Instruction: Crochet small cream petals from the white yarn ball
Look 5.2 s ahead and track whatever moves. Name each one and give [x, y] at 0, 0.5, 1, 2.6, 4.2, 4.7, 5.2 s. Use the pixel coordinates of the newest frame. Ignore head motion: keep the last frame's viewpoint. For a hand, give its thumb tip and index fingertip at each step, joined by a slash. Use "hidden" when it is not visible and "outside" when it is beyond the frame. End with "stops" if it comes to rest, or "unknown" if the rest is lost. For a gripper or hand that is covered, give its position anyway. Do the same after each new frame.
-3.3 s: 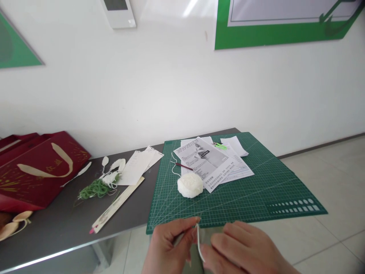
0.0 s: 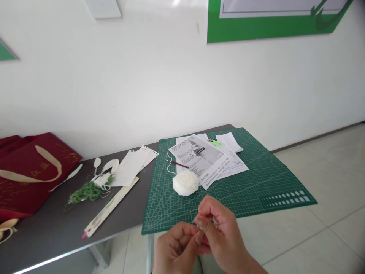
cream crocheted petal with yarn tail: [195, 232] [187, 267] [184, 261] [190, 271] [192, 246] [192, 242] [193, 265]
right hand: [198, 215]/[206, 230] [203, 232]/[178, 237] [197, 245]/[188, 224] [198, 228]/[197, 234] [203, 225]/[203, 234] [205, 222]/[202, 232] [196, 238]/[195, 241]

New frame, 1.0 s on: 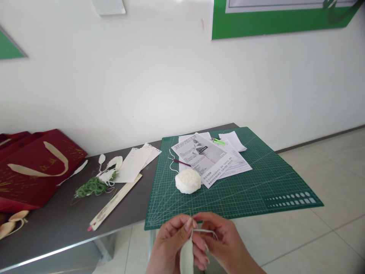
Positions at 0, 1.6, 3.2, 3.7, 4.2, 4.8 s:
cream crocheted petal with yarn tail: [186, 257] [192, 267] [195, 243] [195, 239] [196, 261] [193, 272]
left hand: [196, 219]/[196, 232] [211, 234]/[205, 237] unknown
right hand: [200, 242]/[190, 221] [201, 225]/[199, 231] [206, 222]/[206, 231] [208, 220]/[205, 229] [199, 234]/[197, 238] [191, 230]/[199, 237]

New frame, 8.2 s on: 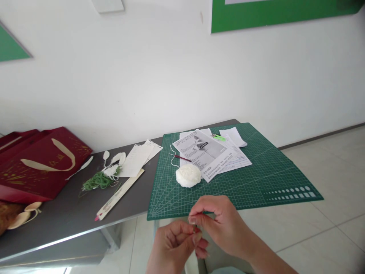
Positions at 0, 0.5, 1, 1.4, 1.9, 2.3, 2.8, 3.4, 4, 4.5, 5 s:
cream crocheted petal with yarn tail: [191, 264] [190, 264] [173, 252] [175, 250] [189, 224] [174, 234] [171, 236] [176, 233] [175, 261] [179, 250] [179, 228]
right hand: [192, 217]/[190, 228] [187, 212]/[191, 217] [196, 234]/[194, 233] [202, 237]/[199, 242] [199, 229]/[198, 236] [199, 221]/[198, 228] [194, 228]/[194, 228] [190, 211]/[192, 217] [191, 215]/[193, 220] [190, 207]/[193, 214] [194, 203]/[199, 216]

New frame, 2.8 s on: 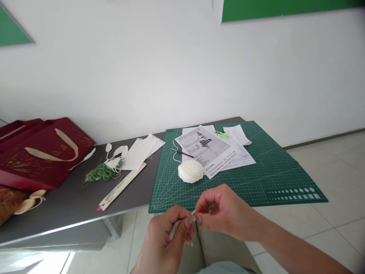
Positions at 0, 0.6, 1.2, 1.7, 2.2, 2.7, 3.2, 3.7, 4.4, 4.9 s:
cream crocheted petal with yarn tail: [174, 230] [179, 228] [179, 255] [183, 244] [183, 222] [187, 237] [180, 235] [180, 234] [183, 236] [185, 240]
left hand: [191, 217]/[194, 235] [192, 210]/[196, 225] [194, 211]/[196, 219] [196, 208]/[196, 213] [200, 210]/[201, 220] [199, 205]/[201, 205] [189, 204]/[189, 195] [186, 205]/[187, 196] [191, 208]/[189, 202] [199, 210]/[197, 212]
right hand: [197, 223]/[197, 223] [193, 207]/[196, 212] [195, 210]/[197, 215] [194, 202]/[198, 209] [199, 198]/[203, 212] [199, 194]/[189, 193] [205, 209]/[200, 219] unknown

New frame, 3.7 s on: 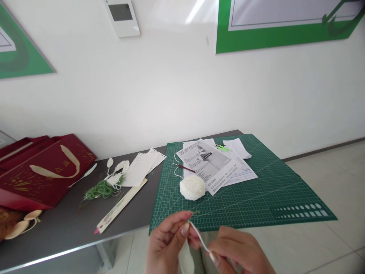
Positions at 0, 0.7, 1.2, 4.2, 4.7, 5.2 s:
cream crocheted petal with yarn tail: [186, 259] [189, 262] [191, 266] outside stops
left hand: [192, 226]/[192, 216] [196, 230]/[194, 222] [205, 231]/[202, 234] [208, 252]/[206, 244] [212, 249]/[208, 254] [206, 247]/[208, 259]

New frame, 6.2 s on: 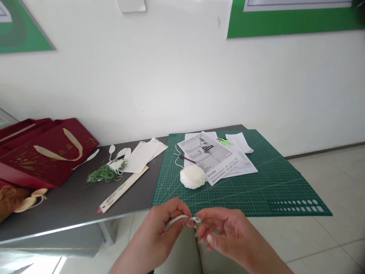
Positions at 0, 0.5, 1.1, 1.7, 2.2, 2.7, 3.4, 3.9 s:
cream crocheted petal with yarn tail: [177, 221] [186, 203] [187, 192] [181, 206] [172, 193] [183, 192] [171, 201] [179, 198]
left hand: [189, 216]/[191, 222] [196, 202]/[203, 195] [197, 201]/[194, 216] [201, 207]/[191, 217] [196, 196]/[193, 207] [204, 204]/[200, 215] [200, 207]/[198, 211] [192, 206]/[188, 218]
right hand: [207, 235]/[196, 223] [193, 221]/[196, 236] [194, 215]/[195, 230] [192, 214]/[197, 228] [197, 208]/[188, 216] [199, 216]/[197, 220] [201, 208]/[199, 216] [201, 213]/[204, 224]

